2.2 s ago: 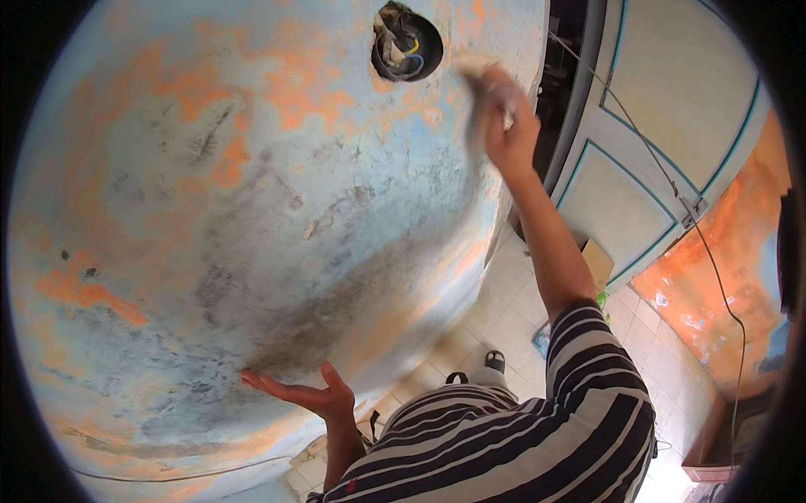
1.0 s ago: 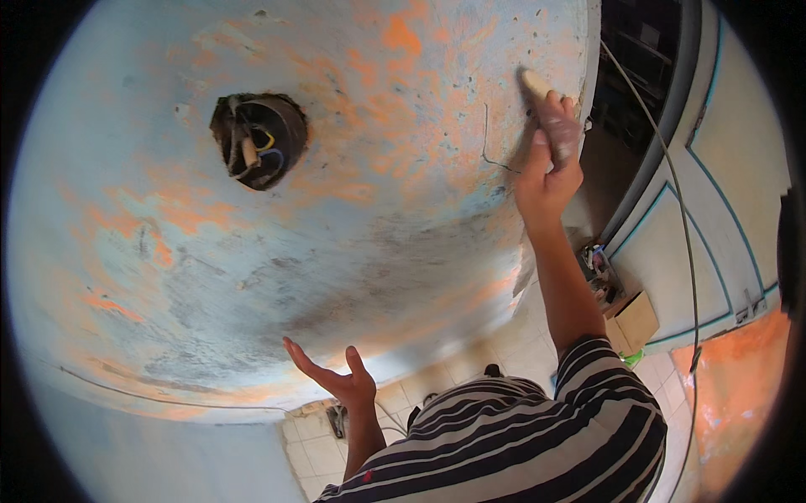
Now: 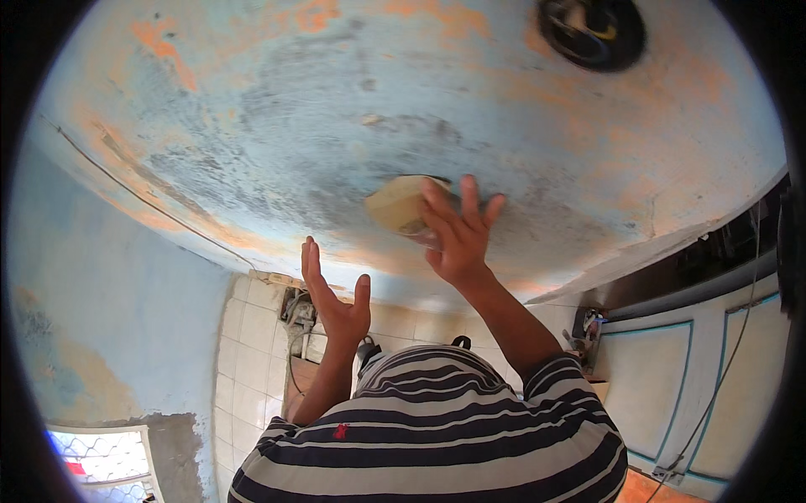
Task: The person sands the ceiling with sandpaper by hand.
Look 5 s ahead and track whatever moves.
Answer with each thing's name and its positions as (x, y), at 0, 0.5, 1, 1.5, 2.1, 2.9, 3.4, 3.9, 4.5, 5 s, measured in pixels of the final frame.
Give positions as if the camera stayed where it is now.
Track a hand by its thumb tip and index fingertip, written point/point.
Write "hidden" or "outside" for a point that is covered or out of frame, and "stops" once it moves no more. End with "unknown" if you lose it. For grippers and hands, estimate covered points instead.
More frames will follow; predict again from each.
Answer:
folded tan sandpaper sheet: (411, 205) (369, 153) (225, 137) (236, 46) (252, 142) (229, 120) (256, 102) (251, 103) (239, 106) (206, 113)
left hand: (356, 277)/(309, 245) (266, 255)/(234, 223) (232, 247)/(203, 218) (230, 249)/(205, 219) (243, 197)/(199, 154) (258, 130)/(220, 91) (241, 126)/(226, 76) (238, 116)/(206, 80) (250, 128)/(217, 88) (223, 125)/(212, 90)
right hand: (438, 222)/(427, 197) (363, 185)/(366, 163) (254, 140)/(223, 131) (243, 90)/(228, 75) (276, 151)/(249, 133) (503, 201)/(523, 182) (499, 214)/(508, 192) (498, 221)/(501, 199) (498, 225)/(502, 204) (499, 234)/(501, 213)

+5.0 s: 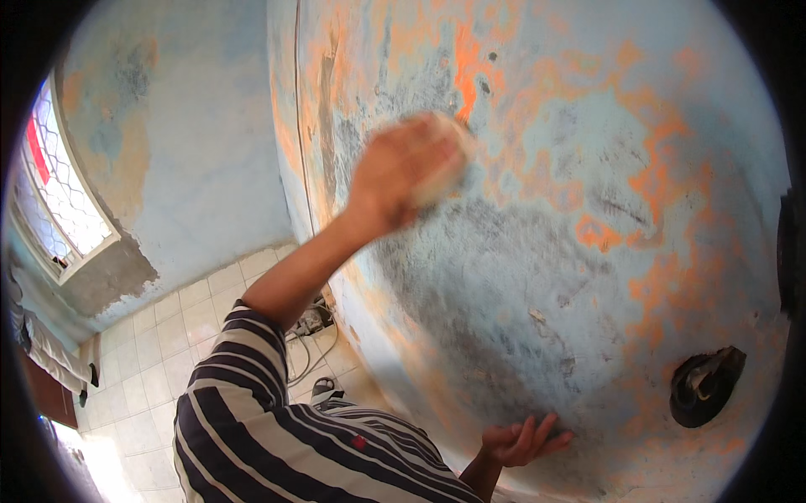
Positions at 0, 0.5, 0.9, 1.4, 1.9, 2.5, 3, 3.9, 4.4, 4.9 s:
folded tan sandpaper sheet: (435, 157) (438, 137) (461, 169) (461, 143) (472, 155) (465, 165) (487, 44) (463, 187) (458, 124) (457, 175)
left hand: (433, 177)/(460, 151) (445, 173)/(468, 150) (436, 163)/(469, 155) (438, 165)/(467, 163) (439, 144)/(464, 160) (436, 139)/(461, 165) (451, 73)/(482, 78) (436, 164)/(462, 176) (438, 154)/(462, 151) (441, 191)/(463, 170)
right hand: (518, 429)/(534, 417) (523, 428)/(538, 418) (526, 424)/(545, 423) (524, 404)/(557, 422) (470, 351)/(513, 366) (459, 345)/(507, 362) (458, 347)/(509, 372) (462, 377)/(510, 388) (428, 374)/(463, 371) (421, 383)/(459, 372)

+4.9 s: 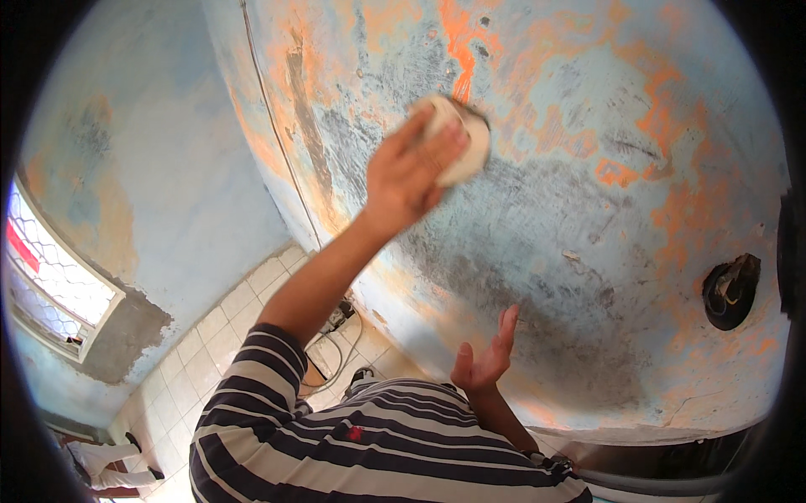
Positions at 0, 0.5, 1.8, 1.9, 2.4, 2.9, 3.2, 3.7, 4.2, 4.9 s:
folded tan sandpaper sheet: (455, 141) (417, 107) (447, 165) (433, 141) (415, 133) (475, 163) (486, 141) (509, 134) (524, 115) (507, 100)
left hand: (442, 159)/(460, 135) (424, 145)/(431, 105) (425, 174)/(440, 173) (416, 157)/(426, 155) (392, 141)/(390, 139) (349, 148)/(347, 133) (331, 137)/(335, 123) (343, 147)/(337, 127) stops
right hand: (466, 349)/(501, 329) (486, 355)/(523, 321) (464, 305)/(485, 288) (466, 291)/(484, 274) (428, 181)/(418, 155) (460, 187)/(453, 149) (473, 164)/(468, 113) (488, 161)/(495, 113) (486, 132)/(515, 84) (486, 137)/(471, 89)

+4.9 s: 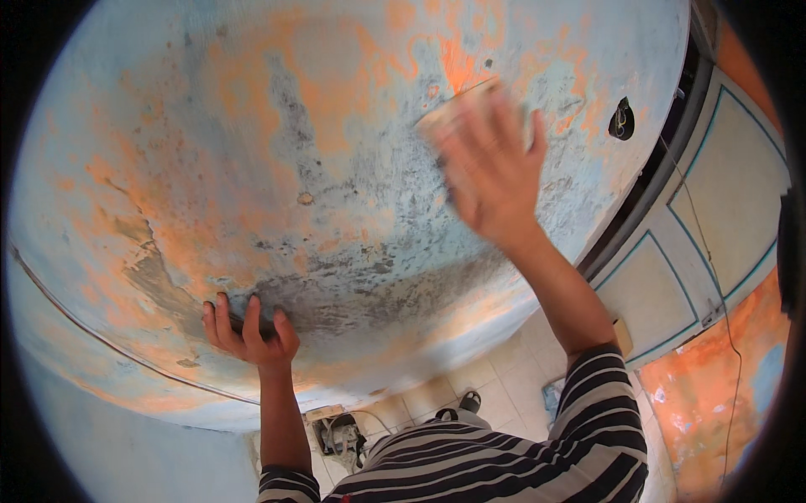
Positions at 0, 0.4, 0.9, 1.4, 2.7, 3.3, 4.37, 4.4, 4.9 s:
folded tan sandpaper sheet: (469, 126) (424, 160) (519, 98) (462, 124) (579, 39) (439, 90) (459, 151) (454, 162) (465, 167)
left hand: (275, 314)/(255, 298) (286, 324)/(251, 308) (340, 331)/(303, 312) (381, 311)/(327, 301) (432, 294)/(391, 284) (342, 368)/(288, 358) (336, 362)/(288, 340) (336, 364)/(289, 341) (315, 370)/(266, 348)
right hand: (457, 168)/(433, 135) (442, 171)/(421, 132) (483, 136)/(471, 100) (499, 142)/(474, 113) (576, 79)/(564, 58) (461, 124)/(435, 114) (483, 158)/(458, 144) (475, 173)/(447, 162) (478, 181)/(451, 167)

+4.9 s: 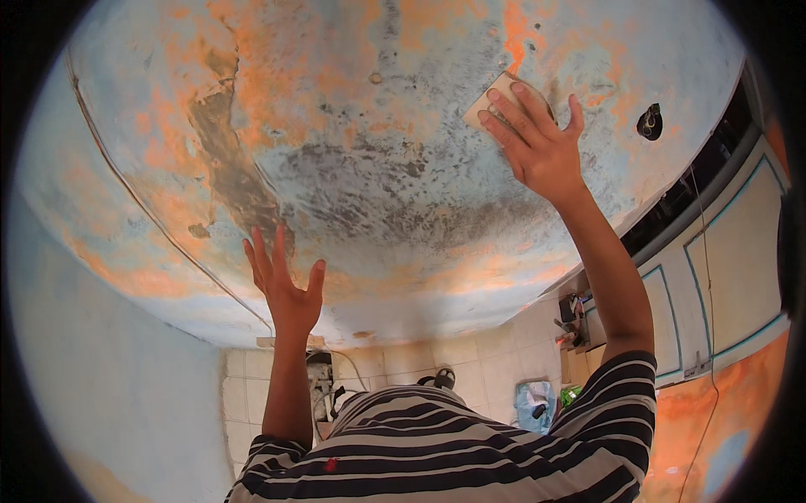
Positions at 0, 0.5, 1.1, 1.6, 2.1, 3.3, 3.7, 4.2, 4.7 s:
folded tan sandpaper sheet: (506, 109) (528, 112) (554, 198) (625, 210) (614, 216) (553, 218) (576, 218) (564, 212) (529, 223)
left hand: (320, 263)/(282, 227) (360, 278)/(326, 240) (423, 294)/(392, 253) (489, 250)/(465, 212) (485, 235)/(459, 205) (423, 250)/(384, 216) (401, 259)/(368, 218) (398, 262)/(370, 222) (390, 269)/(369, 230)
right hand: (514, 125)/(495, 105) (511, 138)/(510, 111) (548, 208)/(559, 193) (608, 210)/(615, 199) (604, 226)/(609, 213) (554, 232)/(558, 214) (551, 225)/(563, 209) (549, 222)/(562, 209) (521, 240)/(531, 230)

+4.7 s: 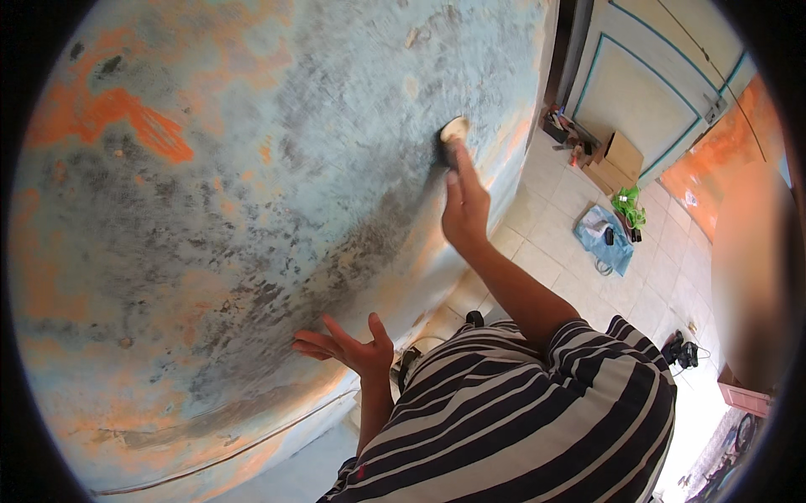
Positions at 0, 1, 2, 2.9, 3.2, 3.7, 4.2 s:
folded tan sandpaper sheet: (453, 136) (462, 161) (500, 143) (511, 55) (501, 29) outside outside
left hand: (372, 314)/(318, 315) (375, 318)/(319, 317) (404, 312)/(348, 307) (452, 205)/(402, 215) (457, 206)/(406, 224) (442, 220)/(388, 254) (372, 304)/(312, 348)
right hand: (462, 164)/(463, 139) (466, 173)/(456, 171) (490, 151)/(479, 152) (521, 72)/(516, 48) (519, 37)/(508, 15) outside outside

